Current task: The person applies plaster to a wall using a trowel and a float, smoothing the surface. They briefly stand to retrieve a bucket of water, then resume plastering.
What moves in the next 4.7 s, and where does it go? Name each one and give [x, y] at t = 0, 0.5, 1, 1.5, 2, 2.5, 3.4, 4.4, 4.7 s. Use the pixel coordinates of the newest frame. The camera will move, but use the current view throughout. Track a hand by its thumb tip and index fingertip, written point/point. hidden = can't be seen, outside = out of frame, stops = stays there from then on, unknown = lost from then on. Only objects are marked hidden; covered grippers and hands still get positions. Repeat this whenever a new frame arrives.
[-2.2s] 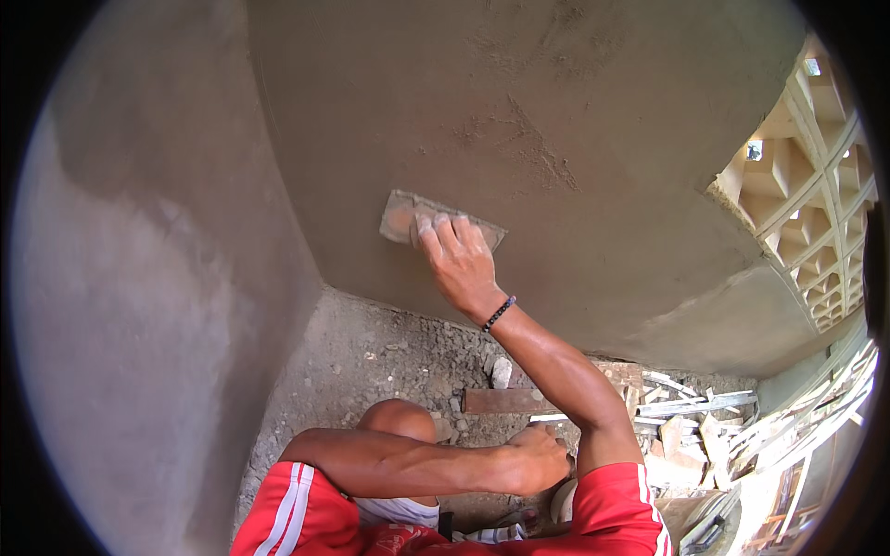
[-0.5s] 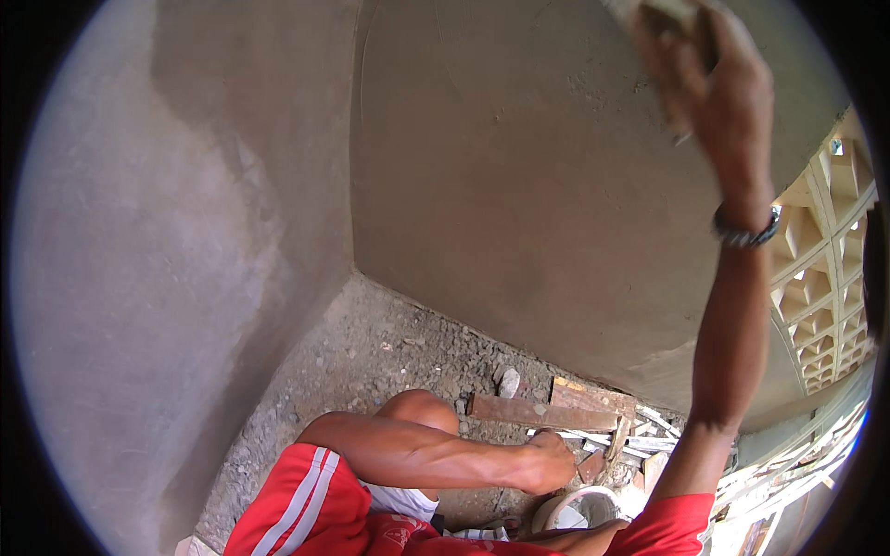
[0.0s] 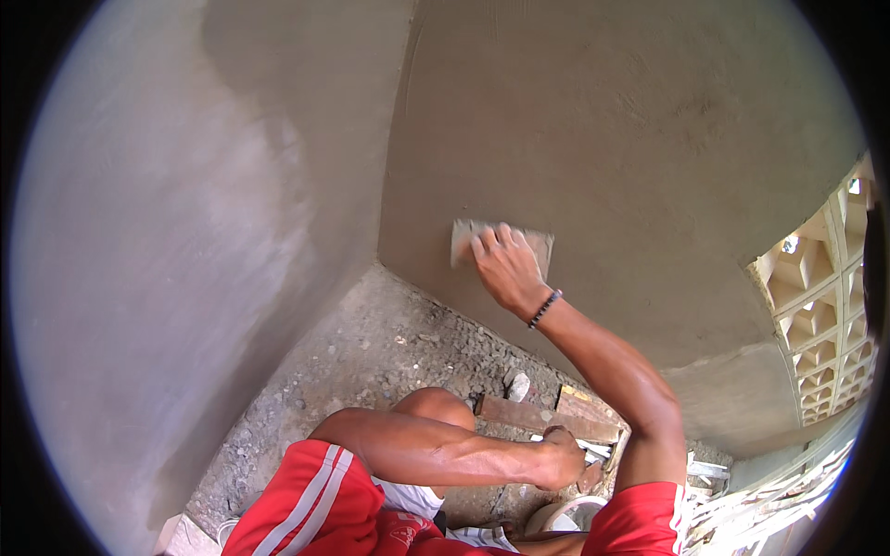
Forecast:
small wooden float: [502, 247] outside [473, 107] [488, 33] [488, 309] [650, 125] [526, 345] [501, 353] [547, 299]
left hand: [556, 474]/[553, 471] [560, 469]/[558, 468] [566, 470]/[589, 464] [582, 476]/[582, 471] [556, 497]/[567, 485] [566, 502]/[572, 490] [538, 516]/[549, 502] [572, 491]/[592, 475] [564, 484]/[582, 467]
right hand: [489, 258]/[480, 236] outside [513, 135]/[500, 103] [491, 31]/[489, 12] [468, 314]/[466, 301] [658, 61]/[665, 49] [531, 352]/[533, 338] [511, 352]/[517, 344] [554, 305]/[557, 301]

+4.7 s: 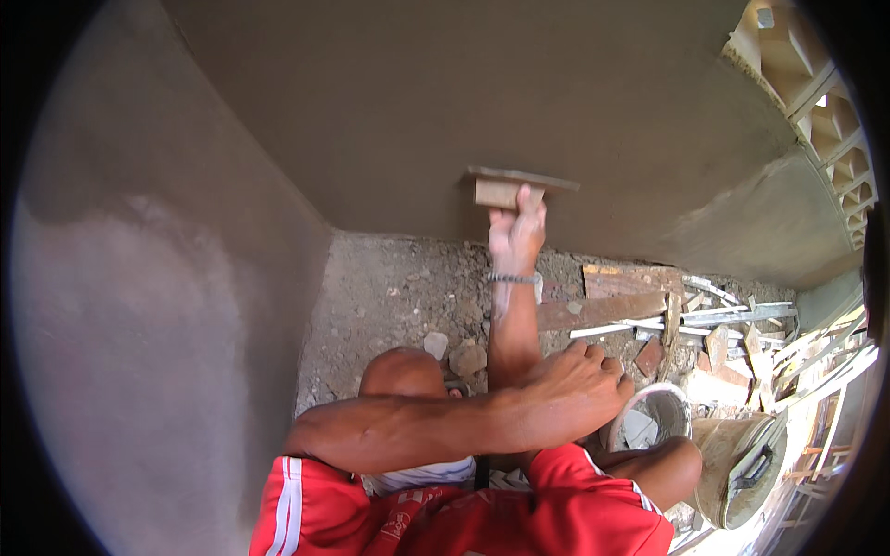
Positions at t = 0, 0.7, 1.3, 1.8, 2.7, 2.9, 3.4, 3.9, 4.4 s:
small wooden float: [517, 185] [485, 253] [600, 233] [512, 233] hidden hidden outside [416, 53] hidden
left hand: [595, 408]/[615, 380] [605, 412]/[613, 389] [588, 404]/[612, 377] [584, 412]/[614, 378] [635, 451]/[664, 433] [656, 413]/[692, 403] [653, 416]/[689, 401] [657, 378]/[664, 369] [624, 409]/[642, 391]
right hand: [525, 188]/[532, 182] [493, 249]/[496, 243] [609, 240]/[614, 223] [520, 233]/[524, 236] unknown

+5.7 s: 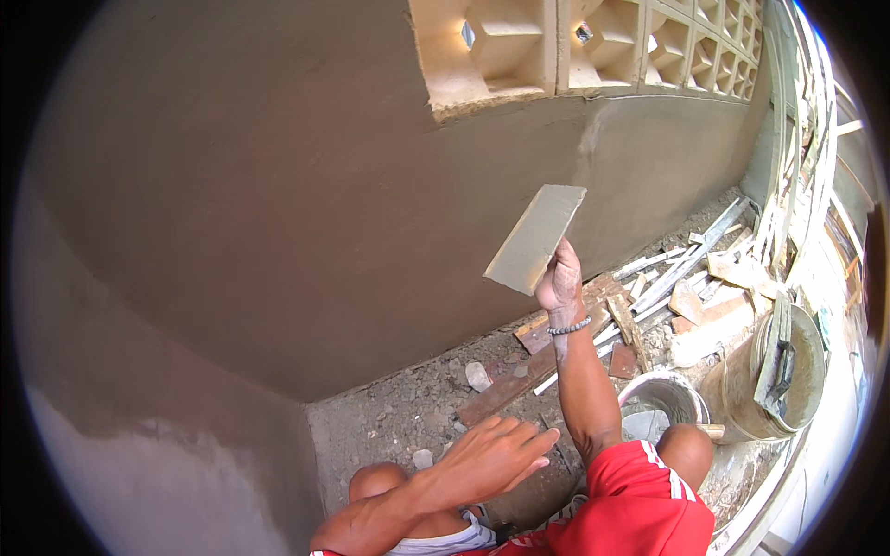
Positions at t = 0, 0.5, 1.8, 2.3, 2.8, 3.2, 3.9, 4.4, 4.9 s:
small wooden float: [535, 239] [520, 196] [586, 172] [465, 298] [567, 144] [391, 343] [300, 266] outside [238, 187]
left hand: [544, 464]/[554, 435] [532, 450]/[542, 422] [547, 486]/[559, 454] [554, 464]/[562, 437] [540, 468]/[551, 437] [544, 472]/[557, 439] [517, 443]/[518, 429] [498, 371]/[498, 350] [532, 439]/[531, 416]
right hand: [553, 232]/[542, 219] [511, 200]/[535, 183] [585, 180]/[595, 159] [474, 310]/[473, 285] [563, 139]/[576, 124] [391, 349]/[374, 334] [306, 283]/[283, 267] unknown

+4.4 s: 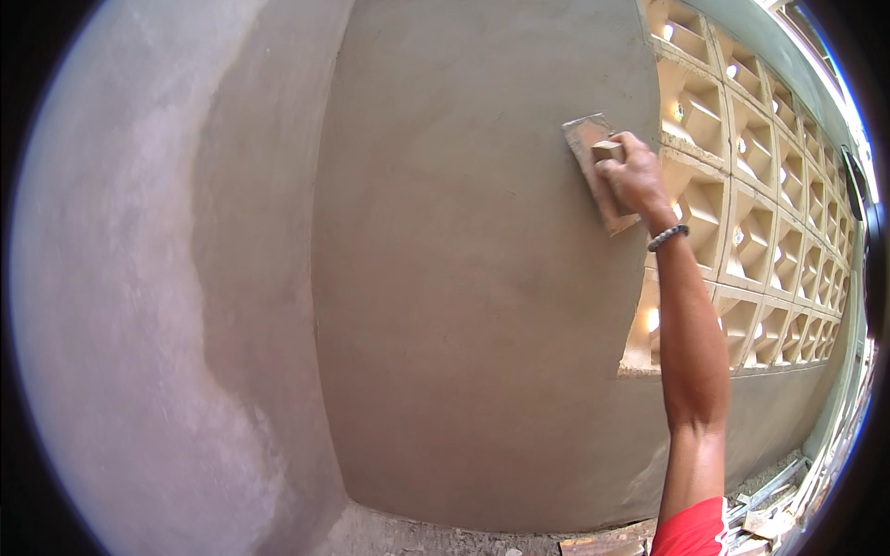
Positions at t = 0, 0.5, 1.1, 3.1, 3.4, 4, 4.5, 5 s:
small wooden float: [601, 171] [483, 343] [483, 516] [646, 418] [541, 489] [535, 499] [606, 472] [643, 476]
left hand: [566, 539]/[571, 527] outside outside outside outside outside outside outside
right hand: [611, 164]/[618, 146] [500, 358]/[506, 334] [496, 516]/[493, 500] [632, 431]/[653, 417] [538, 503]/[553, 487] [543, 499]/[558, 484] [608, 469]/[624, 472] [639, 478]/[652, 470]

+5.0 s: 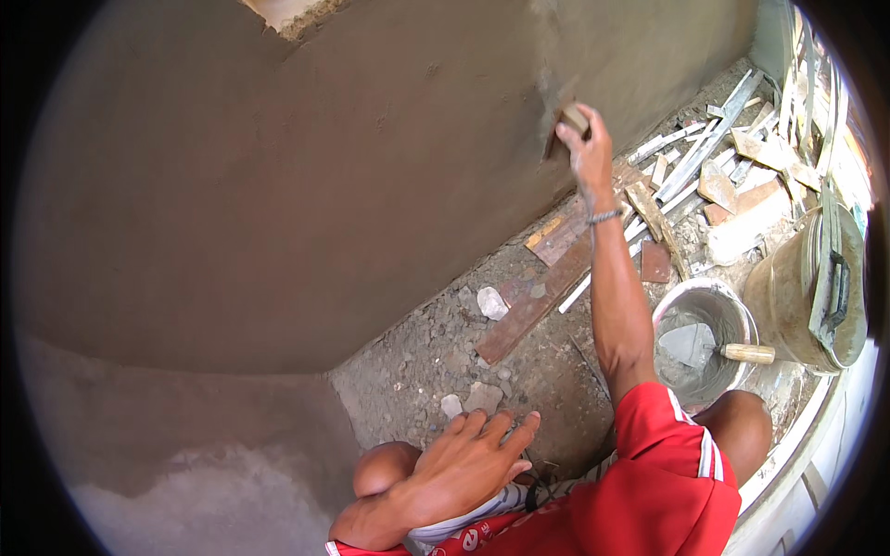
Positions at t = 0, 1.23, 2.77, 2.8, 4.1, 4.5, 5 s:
small wooden float: [562, 125] [539, 229] [840, 304] [839, 304] hidden [833, 329] [833, 329]
long steel finishing trowel with dark handle: [832, 281] [832, 281] [832, 281] [832, 281] [825, 320] [818, 315] hidden
left hand: [525, 463]/[530, 419] [562, 459]/[576, 412] [568, 363]/[563, 332] [568, 363]/[564, 332] [598, 359]/[597, 327] [605, 356]/[604, 329] [744, 355]/[746, 329]
right hand: [556, 131]/[569, 111] [548, 224]/[530, 211] [844, 295]/[844, 288] [843, 297]/[844, 290] [828, 311]/[820, 297] [828, 303]/[821, 290] unknown

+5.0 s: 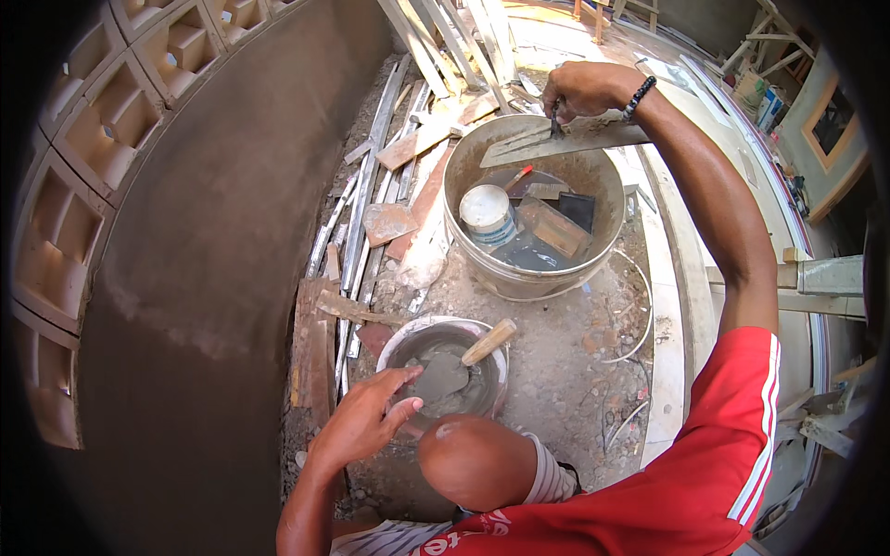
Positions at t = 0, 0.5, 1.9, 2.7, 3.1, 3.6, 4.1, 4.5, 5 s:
long steel finishing trowel with dark handle: [563, 139] [548, 186] [490, 206] [577, 160] [258, 264] hidden hidden hidden hidden
left hand: [421, 403]/[417, 373] [425, 386]/[422, 358] [397, 435]/[394, 415] [341, 463]/[337, 434] [324, 494]/[321, 456] unknown
right hand: [566, 122]/[553, 114] [535, 162]/[536, 161] [484, 196]/[487, 195] [608, 144]/[601, 144] [270, 247]/[291, 237] unknown

